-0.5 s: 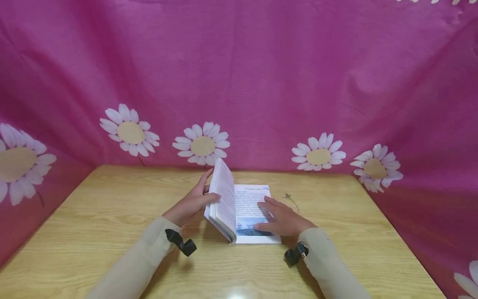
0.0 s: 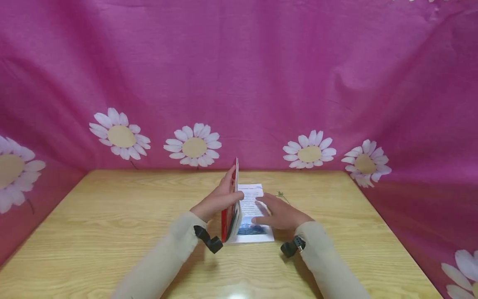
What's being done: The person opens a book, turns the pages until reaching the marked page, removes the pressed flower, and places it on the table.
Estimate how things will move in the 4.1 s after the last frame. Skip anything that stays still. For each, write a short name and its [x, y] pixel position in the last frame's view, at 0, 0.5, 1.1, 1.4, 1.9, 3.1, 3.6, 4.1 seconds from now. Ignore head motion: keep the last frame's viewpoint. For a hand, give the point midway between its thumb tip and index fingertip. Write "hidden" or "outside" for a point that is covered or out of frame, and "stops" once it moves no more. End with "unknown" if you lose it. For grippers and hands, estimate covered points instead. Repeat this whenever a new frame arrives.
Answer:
left hand: [243, 177] [268, 190] [273, 207] [272, 205] [251, 209] [239, 216] [234, 213] unknown
right hand: [256, 206] [272, 196] [273, 198] [271, 197] [254, 208] [249, 215] unknown

